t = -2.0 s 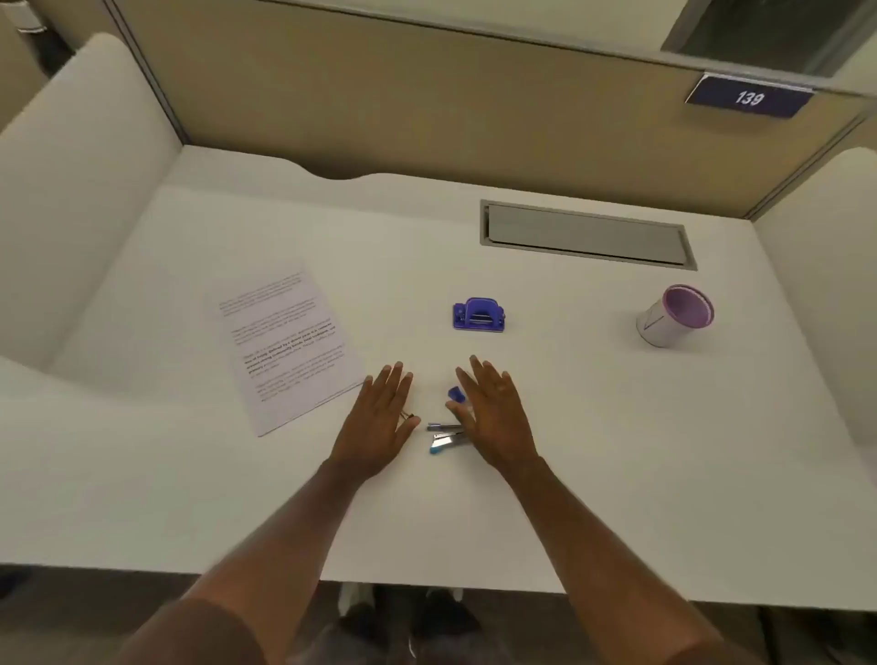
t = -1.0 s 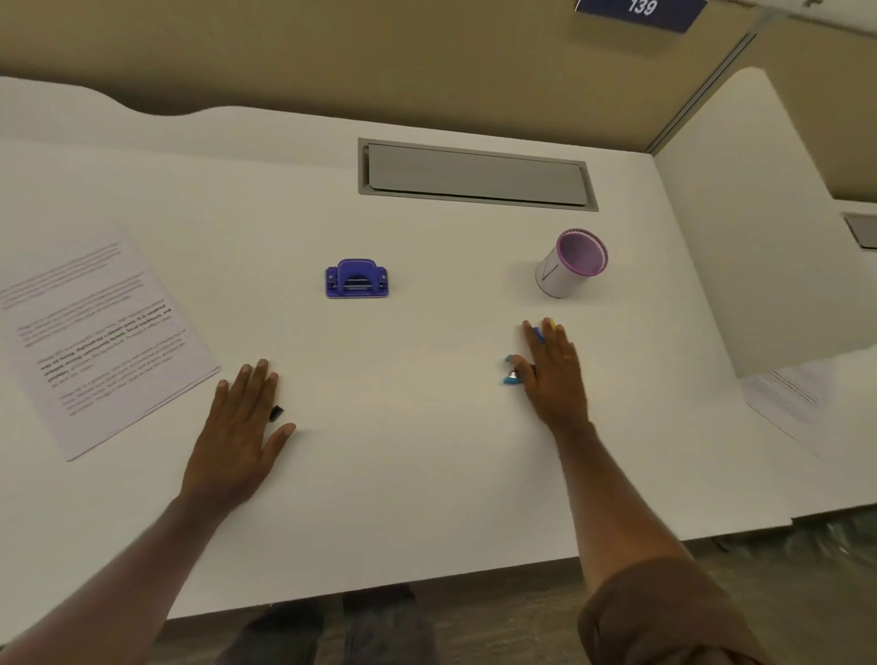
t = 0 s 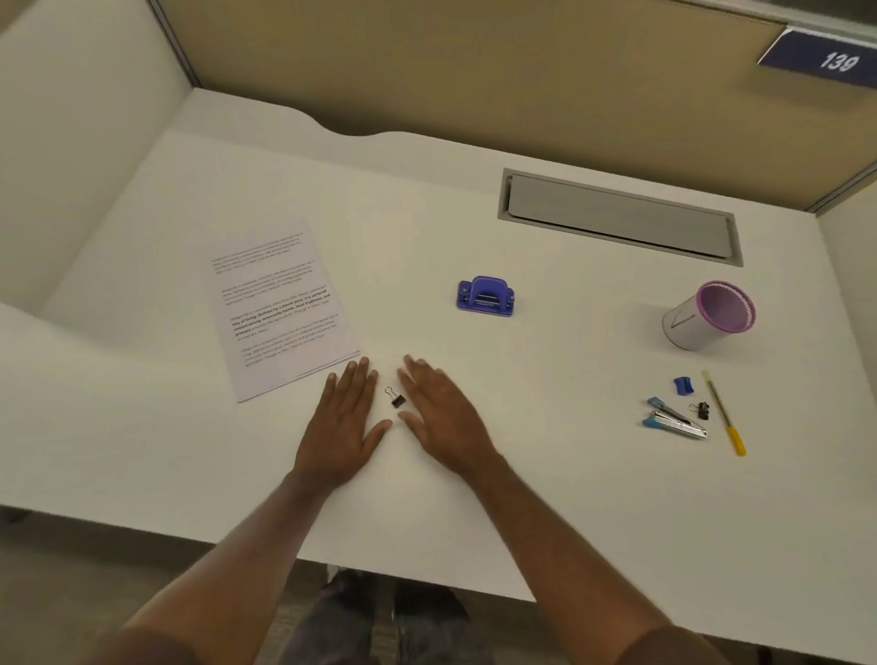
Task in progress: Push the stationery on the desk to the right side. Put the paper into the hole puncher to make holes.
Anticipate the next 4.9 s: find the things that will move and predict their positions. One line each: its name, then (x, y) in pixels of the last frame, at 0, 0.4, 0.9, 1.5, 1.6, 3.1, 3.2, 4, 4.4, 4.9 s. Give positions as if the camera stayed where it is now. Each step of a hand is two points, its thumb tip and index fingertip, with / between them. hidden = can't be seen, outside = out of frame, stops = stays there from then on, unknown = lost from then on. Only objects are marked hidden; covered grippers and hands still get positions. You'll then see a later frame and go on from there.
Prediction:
stack of printed paper sheets: (277, 308) (277, 308) (277, 308) (277, 308) (277, 308) (279, 308) (280, 309) (281, 303) (283, 300) (301, 276)
left hand: (385, 418)/(369, 375) (385, 420)/(372, 372) (384, 421)/(370, 373) (384, 420)/(371, 372) (385, 419)/(369, 373) (254, 294)/(232, 269) (256, 295)/(234, 270) (257, 297)/(232, 268) (249, 294)/(225, 262) (169, 256)/(186, 252)
right hand: (405, 410)/(406, 370) (413, 428)/(419, 391) (596, 416)/(624, 391) (628, 409)/(655, 382) (615, 402)/(640, 373) (310, 269)/(329, 260) (310, 264)/(330, 259) (304, 234)/(320, 260) (305, 270)/(307, 269) (337, 260)/(339, 262)

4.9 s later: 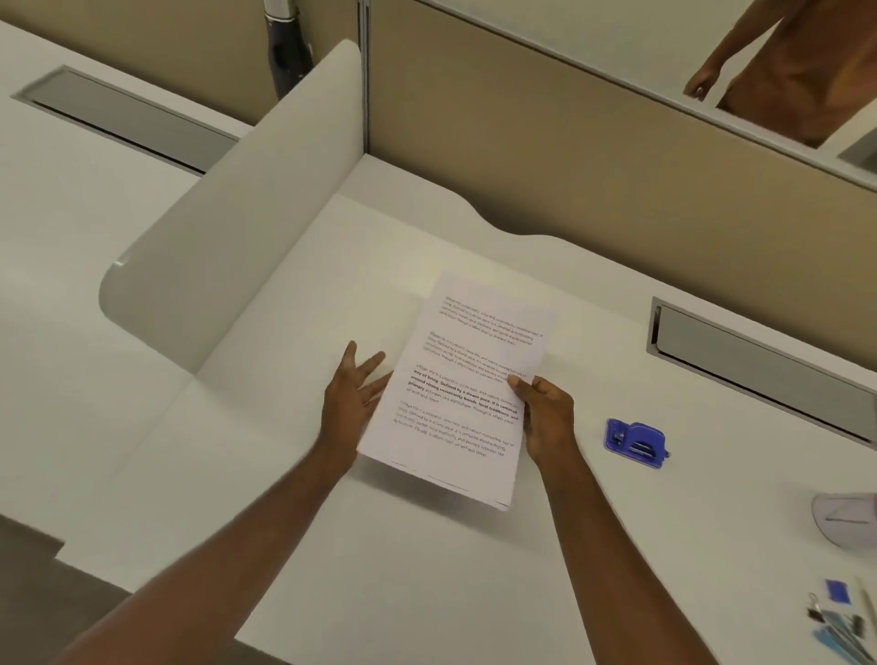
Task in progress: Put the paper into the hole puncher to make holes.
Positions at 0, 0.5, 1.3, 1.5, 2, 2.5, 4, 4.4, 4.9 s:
stack of printed paper sheets: (460, 388) (540, 407) (602, 522) (598, 538) (614, 534) (608, 514) (629, 506) stops
left hand: (352, 355)/(356, 343) (473, 415)/(471, 408) (526, 471)/(536, 468) (527, 478)/(532, 476) (548, 470)/(546, 478) (540, 447)/(536, 470) (566, 439)/(567, 457) (543, 432)/(545, 447) (564, 416)/(569, 425)
right hand: (506, 384)/(506, 385) (585, 421)/(593, 419) (750, 546)/(711, 539) (719, 550)/(700, 557) (700, 544)/(705, 560) (690, 526)/(688, 543) (708, 518)/(717, 534) (725, 512)/(722, 529) (669, 514)/(689, 482)

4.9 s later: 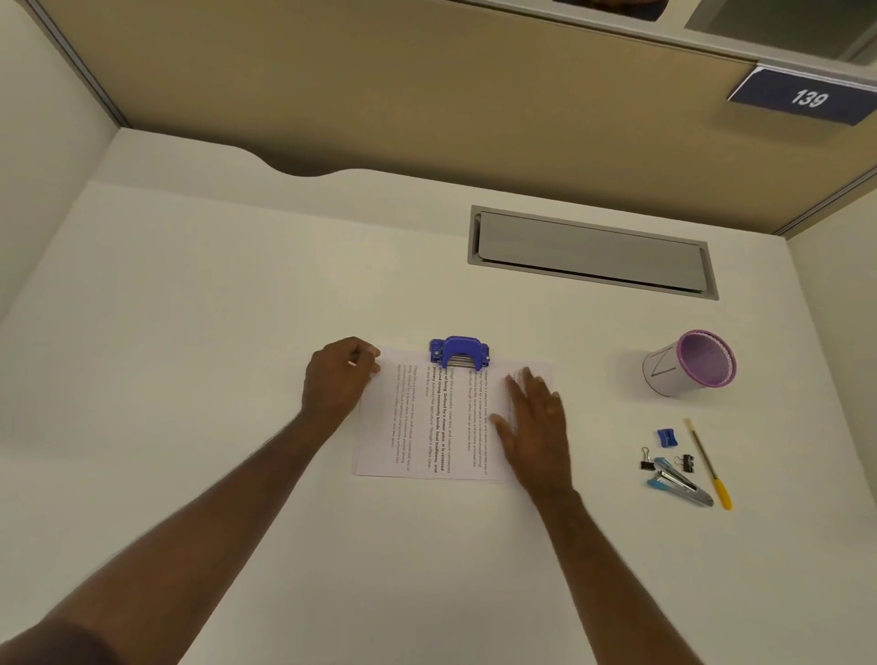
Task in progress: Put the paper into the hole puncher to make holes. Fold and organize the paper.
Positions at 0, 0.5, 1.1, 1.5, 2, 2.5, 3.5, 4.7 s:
stack of printed paper sheets: (456, 418) (454, 419) (454, 419) (454, 419) (454, 419) (454, 419) (449, 446) (466, 463)
left hand: (365, 351)/(376, 358) (481, 313)/(457, 276) (518, 309)/(475, 259) (505, 307)/(469, 270) (504, 308)/(469, 270) (459, 323)/(440, 282) (417, 402)/(418, 337) (408, 461)/(375, 458)
right hand: (499, 414)/(515, 379) (482, 413)/(513, 372) (479, 416)/(509, 374) (480, 416)/(510, 375) (479, 417)/(510, 375) (482, 415)/(513, 374) (481, 439)/(513, 397) (517, 498)/(522, 480)

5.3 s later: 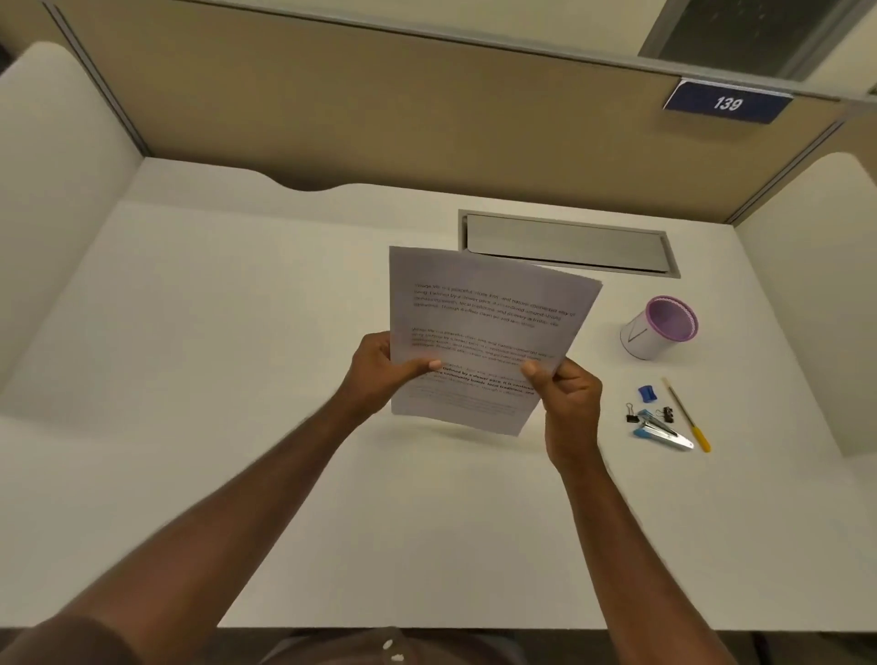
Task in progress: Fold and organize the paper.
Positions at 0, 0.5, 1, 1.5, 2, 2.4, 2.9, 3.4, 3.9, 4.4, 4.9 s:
stack of printed paper sheets: (480, 343) (489, 376) (484, 375) (486, 379) (484, 376) (483, 384) (477, 336) (400, 354) (318, 375) (273, 371) (266, 377)
left hand: (441, 361)/(441, 337) (450, 365)/(452, 344) (448, 375)/(443, 345) (453, 380)/(448, 354) (451, 382)/(445, 352) (454, 389)/(454, 347) (450, 361)/(442, 341) (380, 351)/(373, 346) (285, 371)/(258, 390) (237, 369)/(206, 382) (215, 352)/(188, 384)
right hand: (527, 361)/(523, 349) (526, 376)/(527, 367) (512, 385)/(524, 364) (509, 395)/(508, 387) (508, 396)/(510, 384) (492, 398)/(510, 371) (488, 375)/(496, 358) (418, 381)/(422, 366) (361, 376)/(359, 370) (311, 377)/(307, 372) (302, 379)/(304, 384)

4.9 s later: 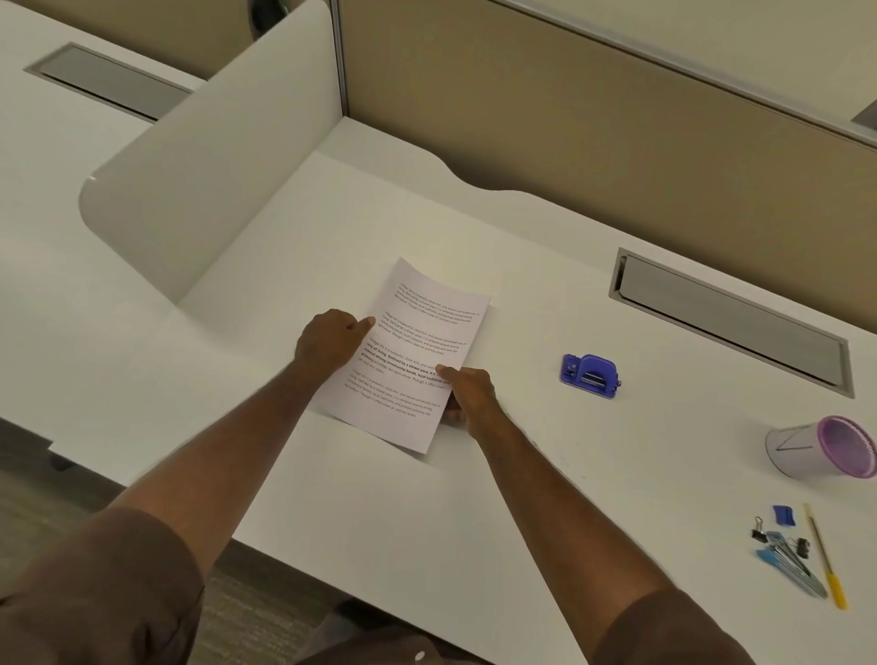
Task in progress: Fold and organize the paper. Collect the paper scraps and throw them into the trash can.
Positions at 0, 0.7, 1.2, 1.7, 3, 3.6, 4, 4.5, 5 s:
left hand: (368, 319)/(342, 342) (356, 312)/(351, 325) (392, 314)/(394, 321) (499, 372)/(499, 345) (531, 415)/(523, 370) stops
right hand: (436, 371)/(436, 377) (449, 370)/(453, 392) (475, 378)/(476, 397) (558, 393)/(547, 402) (583, 492)/(572, 458) (585, 517)/(571, 482) (575, 470)/(571, 438) (602, 475)/(591, 452) (578, 520)/(567, 506)

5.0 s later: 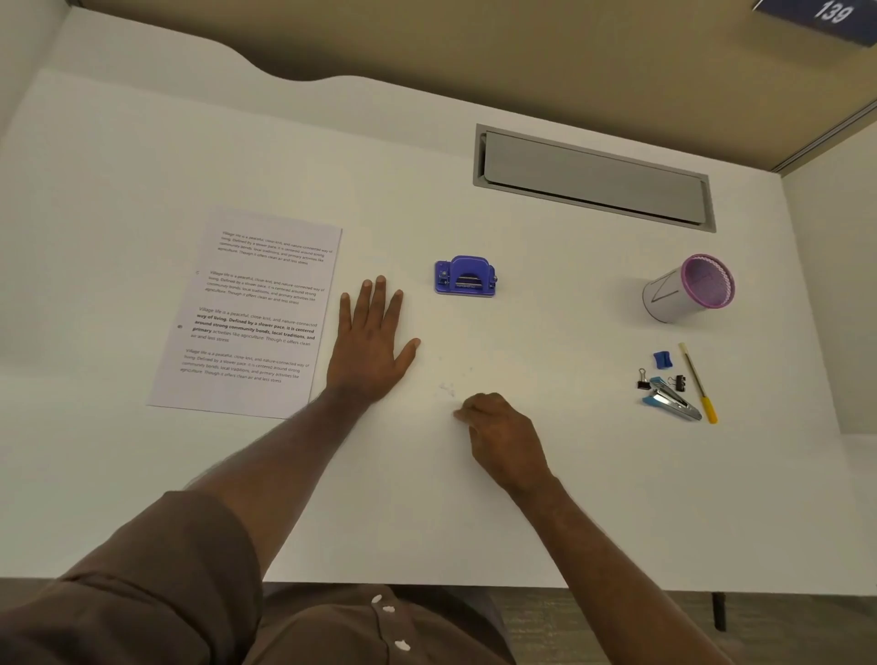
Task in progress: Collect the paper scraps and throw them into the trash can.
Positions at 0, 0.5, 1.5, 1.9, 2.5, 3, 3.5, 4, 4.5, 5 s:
right hand: (478, 427)/(464, 417) (467, 379)/(452, 350) (449, 388)/(437, 375) (436, 398)/(436, 379) (463, 430)/(443, 415) (494, 352)/(507, 346) (710, 277)/(714, 265) (735, 277)/(732, 267) (732, 270)/(737, 262) (515, 366)/(506, 360)

